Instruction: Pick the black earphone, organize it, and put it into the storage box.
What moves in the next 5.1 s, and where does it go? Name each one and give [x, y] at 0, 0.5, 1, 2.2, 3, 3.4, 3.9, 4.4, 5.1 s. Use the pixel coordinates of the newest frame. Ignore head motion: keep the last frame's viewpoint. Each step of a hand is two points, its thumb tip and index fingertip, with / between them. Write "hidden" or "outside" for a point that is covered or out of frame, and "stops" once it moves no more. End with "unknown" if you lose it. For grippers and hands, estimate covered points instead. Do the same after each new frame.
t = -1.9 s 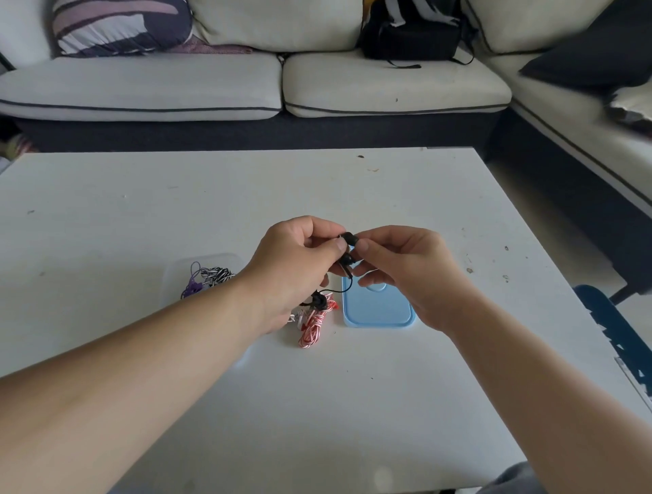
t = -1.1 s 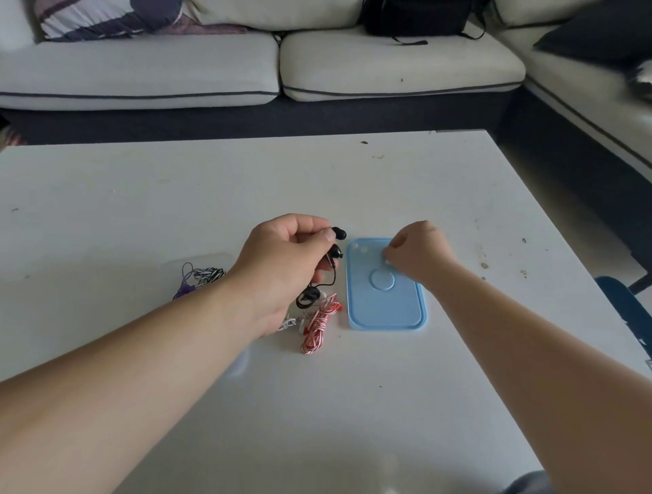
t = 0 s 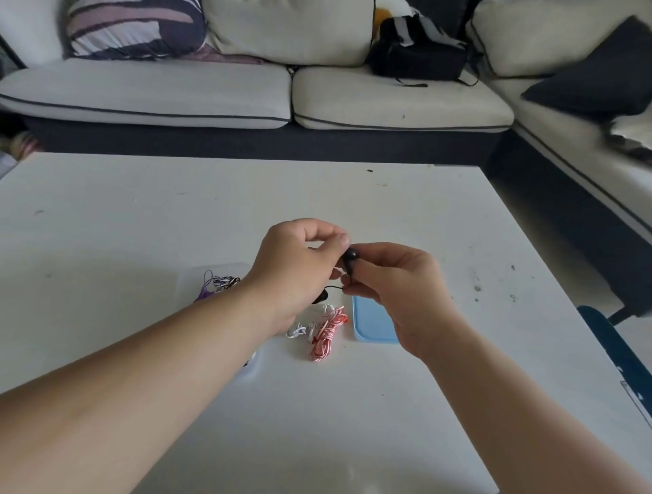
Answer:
black earphone: [336, 279] [333, 309] [333, 286] [334, 293] [331, 305] [332, 310] [328, 304] [330, 302] [320, 304]
left hand: [342, 232]/[347, 235] [351, 267]/[366, 258] [347, 246]/[353, 244] [345, 250]/[353, 252] [354, 264]/[364, 269] [355, 269]/[365, 272] [344, 262]/[355, 264] [342, 259]/[350, 262] [326, 258]/[335, 265]
right hand: [354, 270]/[344, 257] [360, 275]/[354, 268] [362, 269]/[358, 262] [364, 266]/[355, 259] [368, 277]/[360, 271] [371, 282]/[368, 275] [366, 271]/[360, 266] [365, 269]/[359, 262] [348, 269]/[346, 265]

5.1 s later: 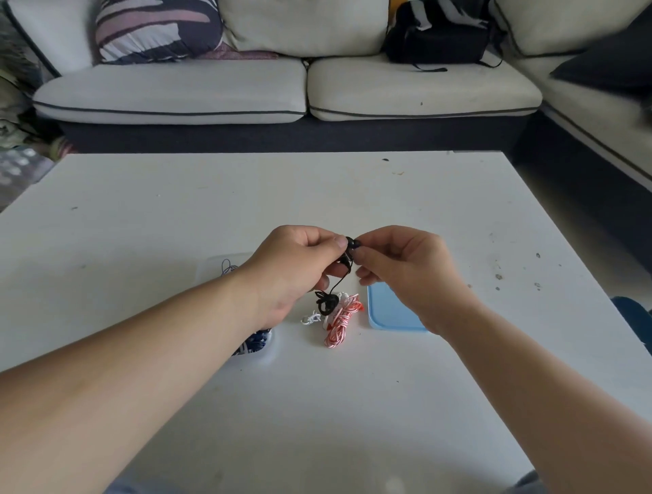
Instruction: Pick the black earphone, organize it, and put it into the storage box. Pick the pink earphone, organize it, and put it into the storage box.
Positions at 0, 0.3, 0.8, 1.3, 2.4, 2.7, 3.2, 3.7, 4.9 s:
black earphone: [332, 289] [277, 291] [224, 354] [236, 330] [257, 321] hidden hidden hidden hidden
pink earphone: [341, 320] [341, 320] [341, 320] [341, 320] [341, 320] [341, 320] [343, 322] [347, 297] [297, 301]
left hand: [338, 243]/[347, 251] [288, 243]/[295, 248] [250, 306]/[253, 302] [241, 344]/[235, 330] [253, 319]/[251, 290] [254, 314]/[253, 305] [329, 301]/[327, 303] [345, 312]/[344, 304] [333, 263]/[330, 262]
right hand: [360, 254]/[357, 251] [320, 270]/[313, 258] [269, 297]/[265, 296] [262, 328]/[259, 319] [267, 308]/[250, 305] [269, 297]/[265, 286] [385, 287]/[367, 284] [381, 321]/[361, 316] [348, 272]/[326, 275]

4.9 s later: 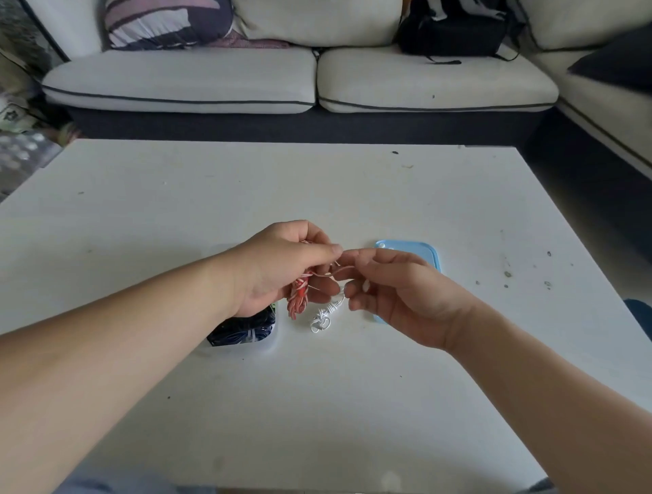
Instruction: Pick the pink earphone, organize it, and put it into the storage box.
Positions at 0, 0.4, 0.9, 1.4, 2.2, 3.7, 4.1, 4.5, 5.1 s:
pink earphone: [302, 291] [307, 295] [321, 295] [319, 282] [321, 295] [334, 285] [303, 288] [295, 287] [302, 297]
white ear tip: hidden hidden hidden hidden hidden [388, 237] [353, 233] [341, 238] [348, 250]
left hand: [340, 254]/[337, 253] [335, 261]/[361, 249] [358, 257]/[359, 252] [339, 237]/[346, 234] [351, 242]/[358, 239] [355, 231]/[363, 227] [334, 232]/[347, 230] [327, 234]/[340, 234] [333, 245]/[344, 250]
right hand: [355, 264]/[332, 266] [356, 261]/[335, 269] [363, 279]/[341, 257] [367, 256]/[365, 250] [363, 270]/[364, 266] [391, 244]/[392, 239] [356, 248]/[354, 237] [348, 251]/[342, 243] [352, 261]/[347, 253]

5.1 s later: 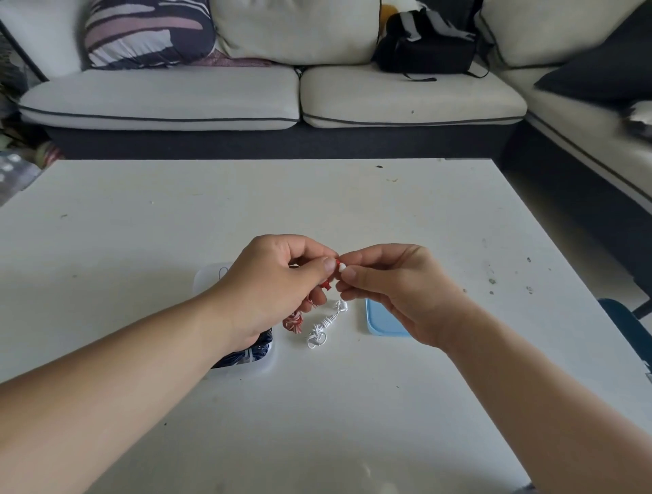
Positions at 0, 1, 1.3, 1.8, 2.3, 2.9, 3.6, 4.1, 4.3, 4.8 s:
pink earphone: [300, 315] [306, 306] [306, 307] [308, 306] [306, 313] [307, 311] [311, 310] [322, 304] [327, 301] [303, 301]
white ear tip: [342, 267] [344, 250] [343, 248] hidden hidden hidden [343, 252] [350, 254] [353, 256] [335, 249]
white ear tip: hidden hidden hidden hidden hidden hidden hidden [406, 276] [408, 275] [375, 271]
left hand: [328, 262]/[339, 267] [330, 249]/[339, 251] [332, 251]/[337, 253] [333, 249]/[342, 252] [332, 257]/[342, 260] [330, 251]/[338, 254] [332, 253]/[341, 254] [348, 260]/[344, 253] [352, 261]/[347, 252] [335, 251]/[322, 240]
right hand: [347, 278]/[341, 270] [352, 261]/[344, 261] [347, 259]/[340, 263] [352, 254]/[347, 259] [350, 263]/[347, 269] [346, 258]/[342, 263] [354, 257]/[350, 260] [411, 248]/[408, 248] [407, 274]/[404, 268] [379, 256]/[373, 257]

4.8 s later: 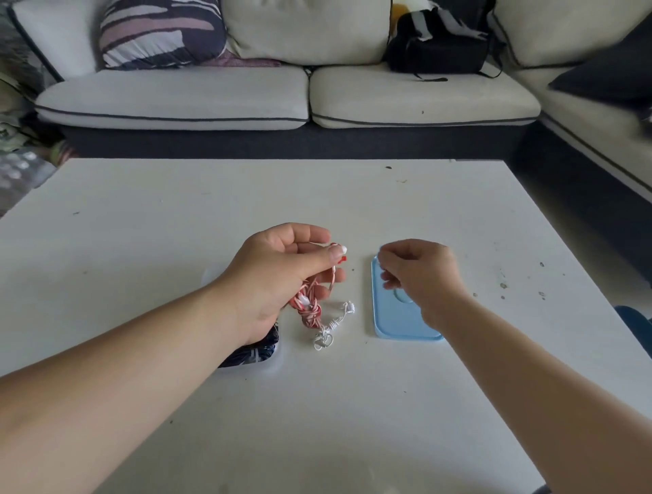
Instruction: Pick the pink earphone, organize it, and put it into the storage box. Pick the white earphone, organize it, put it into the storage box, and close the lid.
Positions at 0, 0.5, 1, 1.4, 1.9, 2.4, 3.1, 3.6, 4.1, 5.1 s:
pink earphone: [310, 303] [293, 301] [293, 301] [299, 300] [303, 300] [303, 307] [309, 308] [306, 309] [304, 310] [225, 298]
white ear tip: [342, 250] [324, 252] [327, 255] [334, 252] [339, 252] [348, 261] [345, 259] [333, 256] [328, 261] hidden
white ear tip: [383, 273] [334, 266] [332, 267] [338, 264] [342, 263] [347, 270] [347, 275] [336, 272] [333, 274] hidden
left hand: [342, 252]/[330, 241] [316, 266]/[314, 242] [321, 266]/[318, 245] [328, 265]/[325, 245] [330, 265]/[328, 247] [339, 274]/[333, 256] [336, 273]/[334, 254] [331, 269]/[328, 253] [325, 271]/[323, 258] [211, 259]/[228, 245]
right hand: [387, 258]/[381, 258] [339, 276]/[338, 264] [342, 275]/[332, 268] [350, 271]/[334, 270] [352, 269]/[334, 264] [353, 277]/[341, 278] [354, 283]/[341, 279] [343, 279]/[342, 276] [346, 277]/[339, 278] [284, 290]/[279, 295]

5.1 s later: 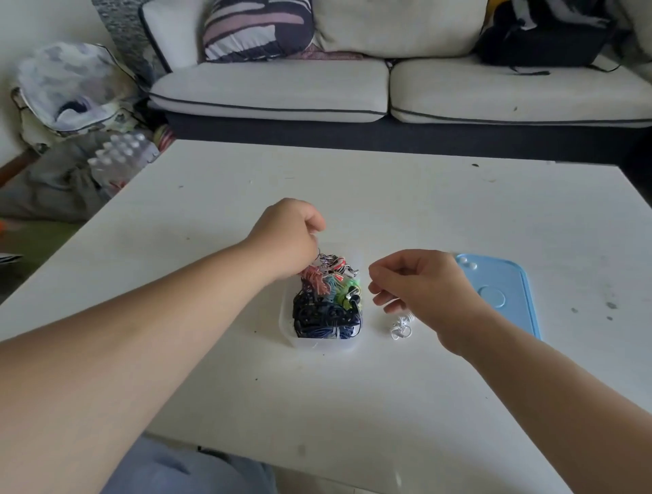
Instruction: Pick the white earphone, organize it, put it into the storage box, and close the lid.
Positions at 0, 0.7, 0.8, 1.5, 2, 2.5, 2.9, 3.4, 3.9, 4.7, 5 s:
white earphone: [402, 326] [402, 326] [402, 326] [440, 289] [420, 282] [424, 281] [436, 285] [452, 255] [443, 270] [432, 266] [430, 262]
left hand: [306, 237]/[321, 226] [335, 265]/[342, 261] [387, 272]/[392, 267] [438, 291]/[435, 290] [450, 268]/[467, 262] [452, 250]/[460, 258] [462, 249]/[461, 252] [463, 245]/[467, 247] [446, 259]/[450, 266] [435, 251]/[438, 256] [431, 250]/[434, 254]
right hand: [377, 274]/[372, 278] [421, 278]/[408, 265] [440, 282]/[420, 268] [490, 293]/[463, 278] [471, 277]/[460, 261] [467, 256]/[465, 251] [472, 253]/[476, 260] [469, 268]/[463, 264] [492, 270]/[490, 264] [464, 256]/[455, 260] [472, 260]/[469, 266]

